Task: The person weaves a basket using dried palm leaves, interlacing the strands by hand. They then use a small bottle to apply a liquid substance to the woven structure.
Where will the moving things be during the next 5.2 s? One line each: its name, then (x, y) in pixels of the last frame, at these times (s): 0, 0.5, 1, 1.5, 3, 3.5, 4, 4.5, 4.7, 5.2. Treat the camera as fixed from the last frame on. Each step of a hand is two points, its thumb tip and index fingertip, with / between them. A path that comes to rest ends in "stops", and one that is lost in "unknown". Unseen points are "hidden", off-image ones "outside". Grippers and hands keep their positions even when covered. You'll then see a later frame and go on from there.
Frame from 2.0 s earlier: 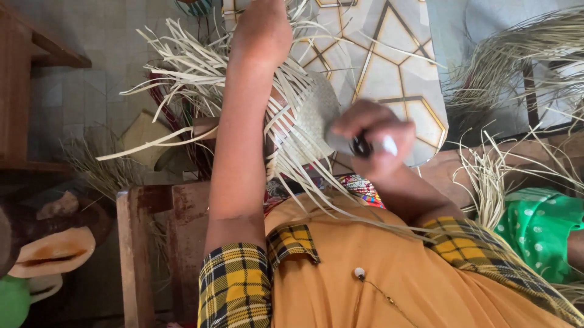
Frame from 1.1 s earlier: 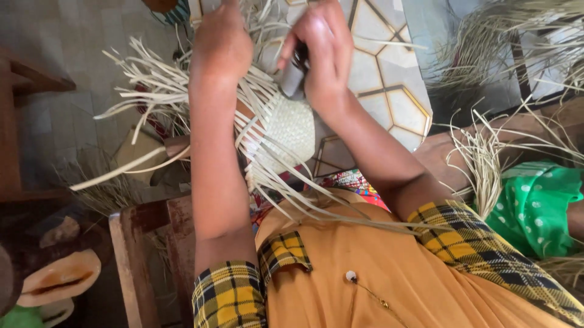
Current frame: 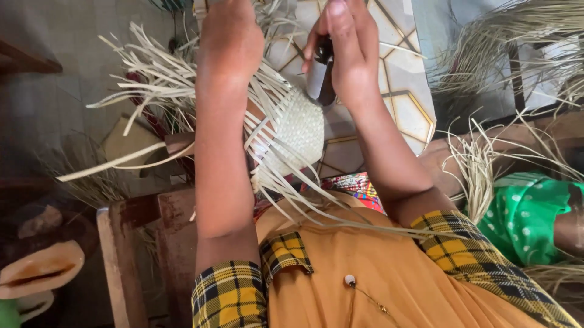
small dark glass bottle with white cap: (322, 73) (321, 71) (320, 107) (333, 141) (331, 112) (316, 82) (291, 44) (286, 39) (314, 65) (319, 91)
left hand: (227, 28)/outside (217, 27)/outside (212, 58)/(227, 40) (224, 30)/(249, 7) (242, 25)/(254, 31) (232, 23)/outside (234, 17)/outside (236, 6)/outside (225, 18)/outside (228, 22)/outside
right hand: outside/(320, 29) (338, 5)/(316, 32) (348, 73)/(335, 74) (372, 147)/(355, 129) (368, 97)/(350, 89) (349, 31)/(325, 47) outside/(286, 6) outside/(275, 17) outside/(309, 18) (324, 18)/(318, 45)

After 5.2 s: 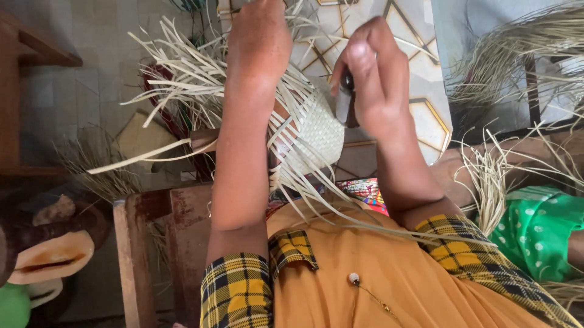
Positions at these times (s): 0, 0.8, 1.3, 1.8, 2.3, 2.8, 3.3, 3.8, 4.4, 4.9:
small dark glass bottle with white cap: (347, 98) (406, 2) outside outside (354, 72) (344, 72) outside outside outside outside
partly woven palm leaf basket: (302, 126) (310, 98) (315, 67) (309, 48) (310, 52) (315, 58) (310, 62) (306, 70) (302, 65) (304, 74)
left hand: (256, 29)/outside outside outside outside (250, 15)/outside outside outside outside outside outside
right hand: (359, 30)/(347, 54) outside outside outside (352, 88)/(323, 78) (335, 98)/(313, 51) outside outside outside outside

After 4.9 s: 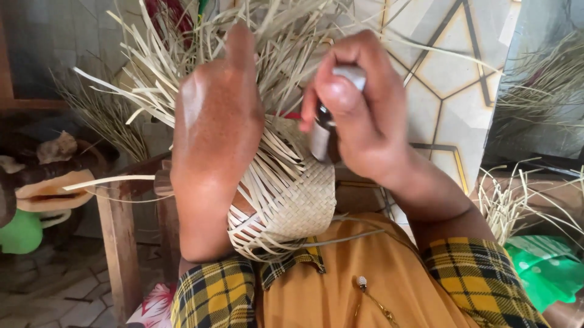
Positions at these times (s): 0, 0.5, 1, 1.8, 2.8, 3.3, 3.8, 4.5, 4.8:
small dark glass bottle with white cap: (326, 130) (309, 119) (309, 134) (333, 263) (305, 290) (301, 307) (301, 327) outside outside
partly woven palm leaf basket: (283, 182) (279, 184) (278, 191) (282, 192) (280, 194) (276, 206) (276, 200) (268, 220) (274, 206)
left hand: (236, 67)/(252, 61) (236, 69)/(250, 49) (239, 69)/(248, 54) (219, 84)/(248, 32) (228, 83)/(251, 42) (213, 93)/(243, 69) (214, 101)/(250, 50) (229, 114)/(223, 128) (216, 118)/(247, 87)
right hand: (329, 80)/(316, 80) (321, 68)/(313, 69) (330, 89)/(323, 83) (378, 266)/(365, 217) (347, 299)/(341, 249) outside/(338, 271) outside/(316, 285) outside outside

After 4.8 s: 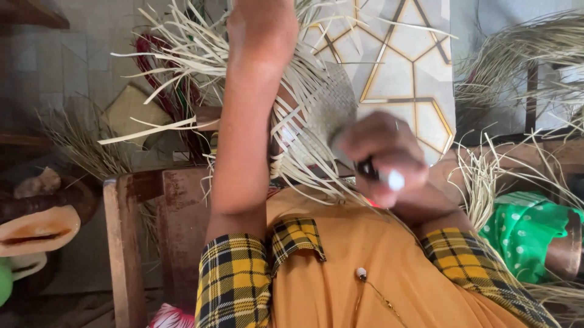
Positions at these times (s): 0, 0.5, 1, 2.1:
small dark glass bottle with white cap: (361, 161) (373, 107) (379, 85) (365, 66)
right hand: (372, 179)/(370, 161) (419, 89)/(400, 85) (428, 47)/(405, 54) (399, 13)/(377, 30)

